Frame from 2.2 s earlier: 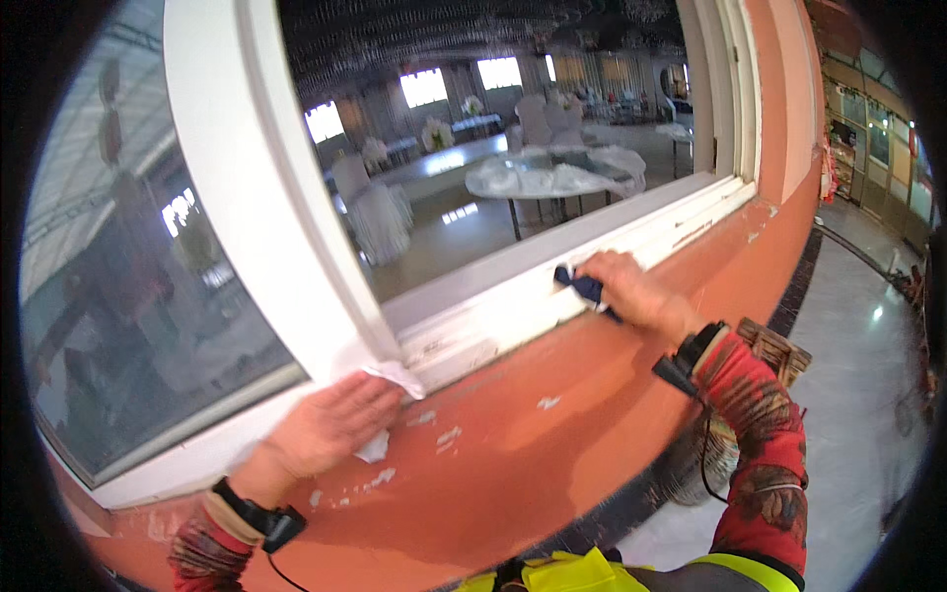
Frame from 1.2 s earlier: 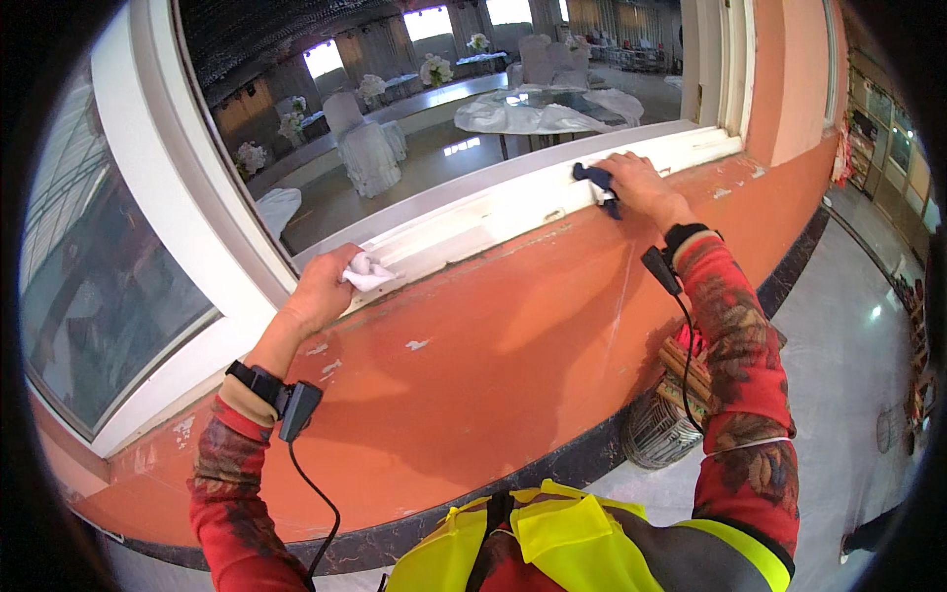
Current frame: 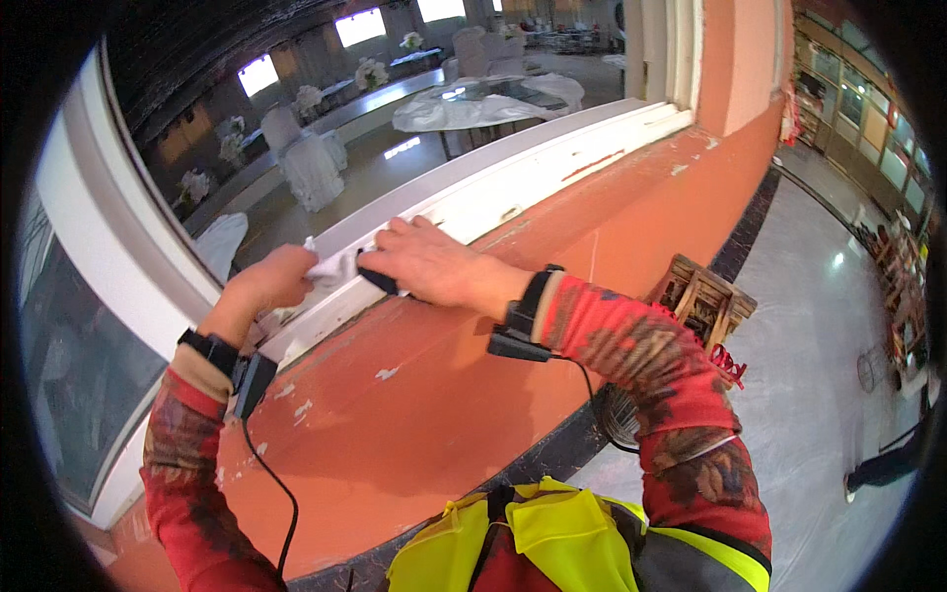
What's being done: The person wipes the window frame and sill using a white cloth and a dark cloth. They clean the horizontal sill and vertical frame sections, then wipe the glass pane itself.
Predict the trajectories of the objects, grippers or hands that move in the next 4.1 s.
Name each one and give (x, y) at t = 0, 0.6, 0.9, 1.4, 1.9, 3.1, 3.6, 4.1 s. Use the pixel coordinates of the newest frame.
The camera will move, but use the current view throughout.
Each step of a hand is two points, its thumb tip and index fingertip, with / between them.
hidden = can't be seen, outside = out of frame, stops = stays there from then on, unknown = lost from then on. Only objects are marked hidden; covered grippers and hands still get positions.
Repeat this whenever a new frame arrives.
white cloth: (331, 266) (339, 264) (334, 266) (439, 209) (434, 206) (548, 159) (533, 162) (534, 163)
navy and white striped cloth: (377, 277) (469, 229) (562, 205) (500, 261) (525, 234) (674, 163) (675, 149) (678, 141)
left hand: (308, 285)/(310, 275) (319, 287)/(317, 274) (318, 287)/(311, 274) (420, 223)/(425, 214) (419, 222)/(422, 214) (554, 183)/(543, 154) (542, 191)/(521, 152) (545, 190)/(522, 152)
right hand: (405, 274)/(386, 264) (493, 242)/(476, 227) (577, 201)/(573, 205) (528, 257)/(513, 242) (552, 236)/(532, 221) (675, 165)/(675, 161) (679, 153)/(673, 141) (682, 144)/(676, 138)

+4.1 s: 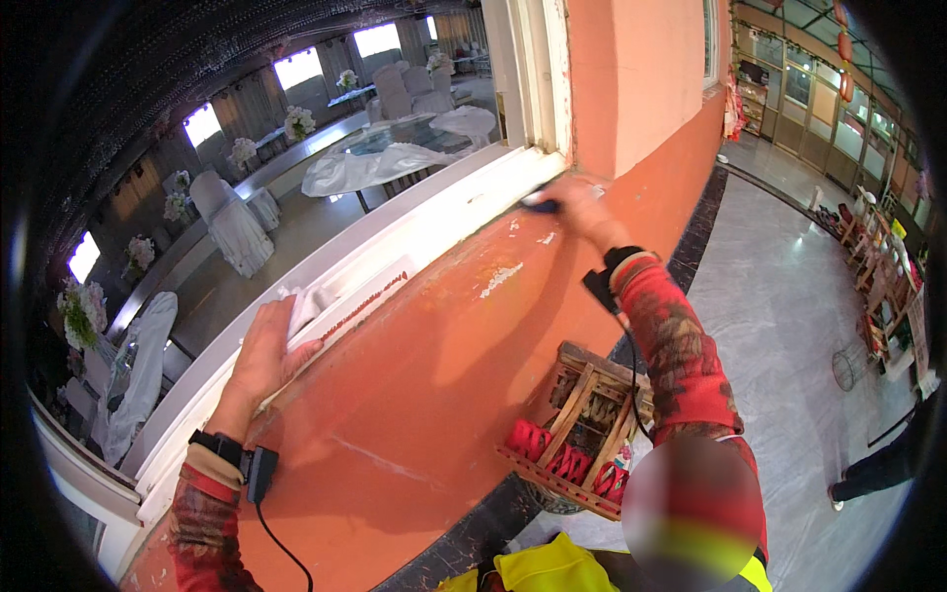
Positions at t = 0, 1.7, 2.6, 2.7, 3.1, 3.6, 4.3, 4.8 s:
white cloth: (305, 311) (308, 306) (152, 454) (169, 432) (230, 369) (151, 472) (200, 386) (145, 473)
navy and white striped cloth: (540, 203) (421, 224) (268, 354) (248, 376) (286, 346) (315, 317) (314, 319) (198, 439)
left hand: (317, 346)/(292, 299) (317, 324)/(300, 294) (154, 467)/(157, 454) (169, 450)/(174, 434) (223, 382)/(224, 361) (162, 495)/(156, 477) (210, 427)/(209, 400) (136, 482)/(151, 471)
right hand: (547, 205)/(538, 198) (424, 224)/(437, 222) (275, 355)/(265, 349) (261, 378)/(249, 372) (309, 342)/(282, 337) (342, 329)/(313, 312) (337, 324)/(313, 312) (214, 439)/(201, 435)

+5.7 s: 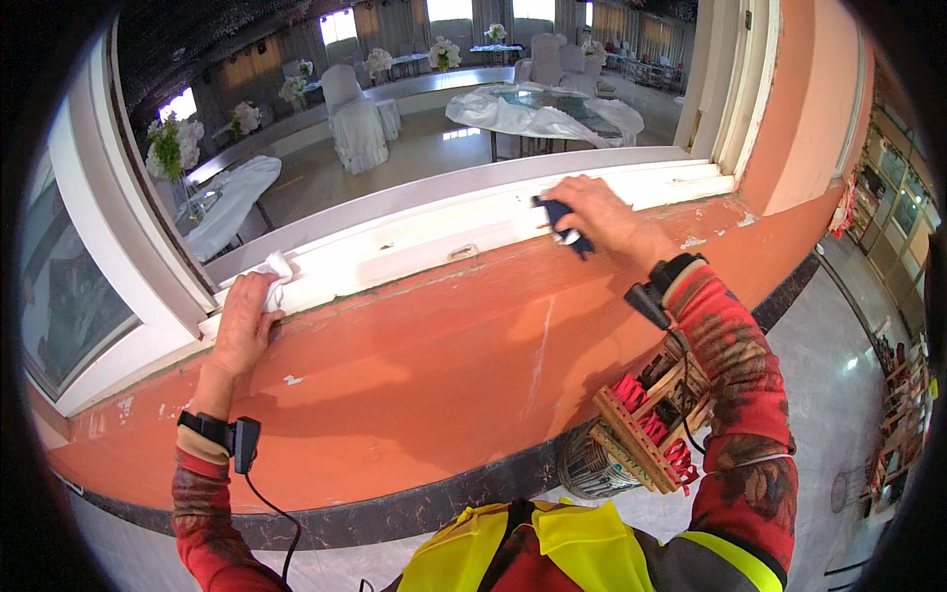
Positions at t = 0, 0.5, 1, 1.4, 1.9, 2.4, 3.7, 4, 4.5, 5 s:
white cloth: (275, 278) (544, 191) (392, 207) (556, 174) (252, 273) (406, 209) (391, 212) (389, 212) (375, 215) (366, 222)
navy and white striped cloth: (564, 225) (583, 216) (581, 214) (581, 216) (585, 216) (456, 247) (599, 233) (706, 223) (672, 212) (691, 167)
left hand: (273, 316)/(276, 276) (534, 235)/(550, 197) (382, 234)/(396, 211) (545, 197)/(553, 188) (252, 285)/(262, 266) (390, 230)/(404, 209) (383, 225)/(390, 206) (377, 228)/(384, 210) (365, 230)/(375, 213) (355, 238)/(365, 221)
right hand: (560, 227)/(545, 202) (581, 217)/(576, 192) (579, 218)/(575, 194) (579, 219)/(574, 195) (583, 218)/(577, 194) (465, 247)/(452, 225) (611, 238)/(603, 217) (706, 220)/(703, 209) (688, 219)/(687, 206) (695, 174)/(691, 162)

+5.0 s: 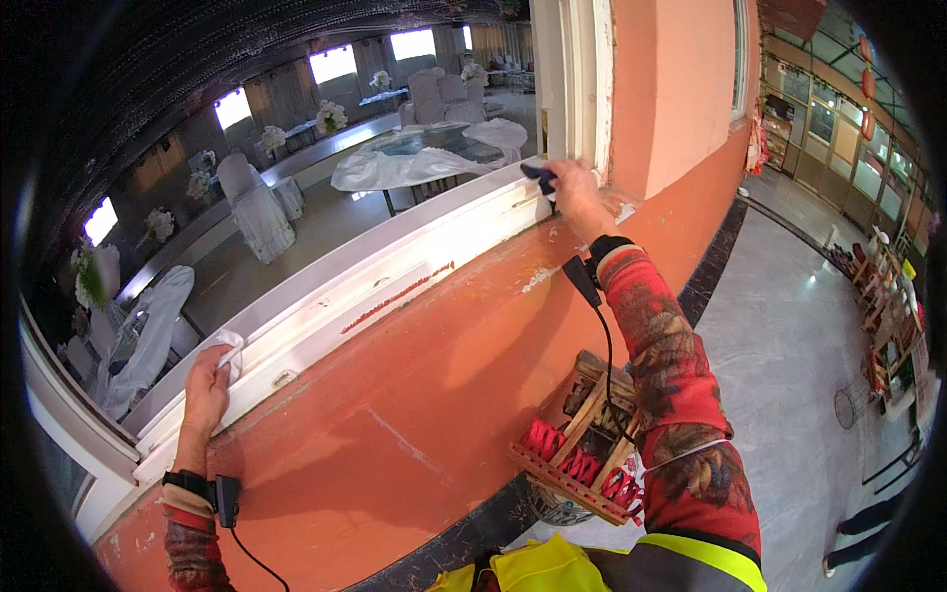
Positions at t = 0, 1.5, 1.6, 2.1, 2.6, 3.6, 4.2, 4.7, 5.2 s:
white cloth: (228, 352) (235, 347) (237, 348) (242, 343) (149, 416) (177, 393) (194, 449) (330, 346) (403, 295)
navy and white striped cloth: (540, 179) (326, 302) (348, 256) (264, 326) (369, 259) (326, 309) (256, 397) (442, 273) (570, 194)
left hand: (223, 370)/(227, 352) (227, 368)/(231, 348) (229, 368)/(232, 348) (238, 361)/(240, 340) (154, 437)/(152, 416) (187, 427)/(189, 406) (192, 470)/(192, 463) (311, 365)/(313, 361) (399, 303)/(406, 289)
right hand: (547, 185)/(538, 174) (343, 296)/(332, 287) (359, 253)/(350, 244) (280, 320)/(278, 313) (376, 262)/(365, 254) (335, 301)/(329, 295) (287, 407)/(280, 405) (468, 280)/(453, 276) (580, 206)/(576, 194)

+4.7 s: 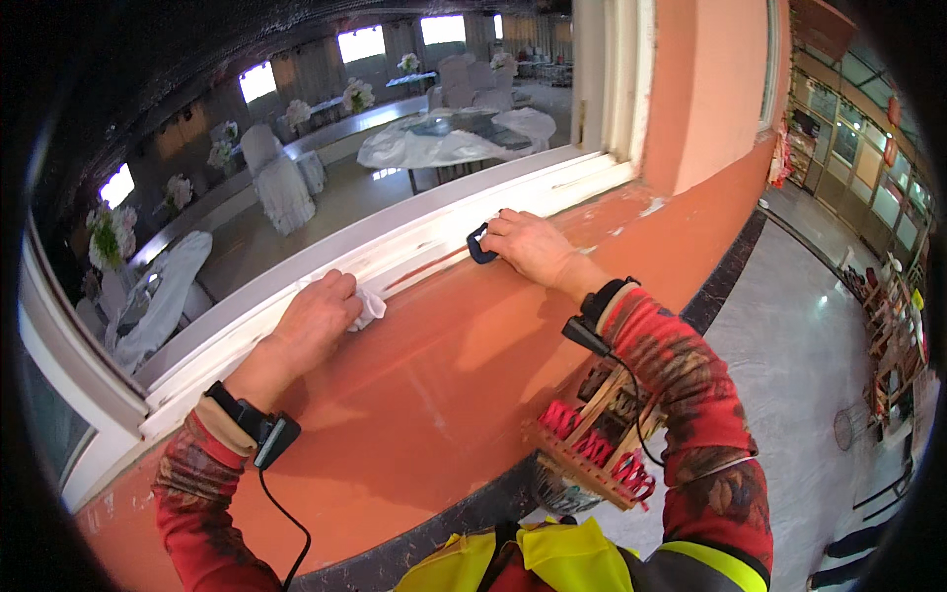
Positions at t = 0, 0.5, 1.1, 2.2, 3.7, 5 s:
white cloth: (365, 305) (442, 261) (439, 266) (216, 386) (441, 240) (524, 189)
navy and white striped cloth: (481, 244) (603, 183) (582, 143) (357, 264) (684, 396) (753, 361)
left hand: (345, 323)/(347, 319) (437, 269)/(446, 256) (443, 268)/(446, 256) (210, 393)/(209, 381) (424, 239)/(423, 236) (516, 189)/(513, 178)
right hand: (506, 252)/(492, 248) (612, 195)/(608, 184) (586, 159)/(581, 148) (368, 268)/(360, 264) (701, 373)/(680, 370) (763, 349)/(753, 350)

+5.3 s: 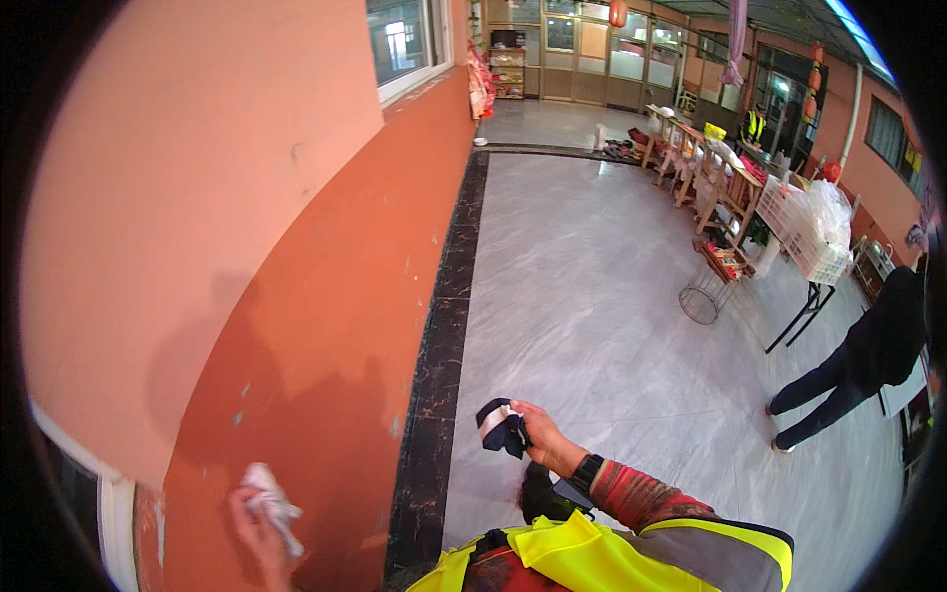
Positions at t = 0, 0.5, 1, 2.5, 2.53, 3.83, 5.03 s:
white cloth: (271, 500) (469, 372) (482, 295) (420, 155) (417, 152) (414, 178) (394, 110)
navy and white striped cloth: (502, 426) (519, 320) (509, 270) (446, 117) (440, 112) (366, 80) (359, 102)
left hand: (254, 503)/(248, 490) (465, 351)/(466, 338) (490, 280)/(481, 284) (410, 149)/(410, 148) (408, 147)/(407, 146) (401, 176)/(399, 177) (387, 103)/(380, 104)
right hand: (511, 400)/(498, 406) (516, 297)/(502, 302) (515, 250)/(503, 250) (441, 108)/(437, 111) (435, 102)/(431, 104) (367, 88)/(366, 78) (369, 111)/(365, 112)

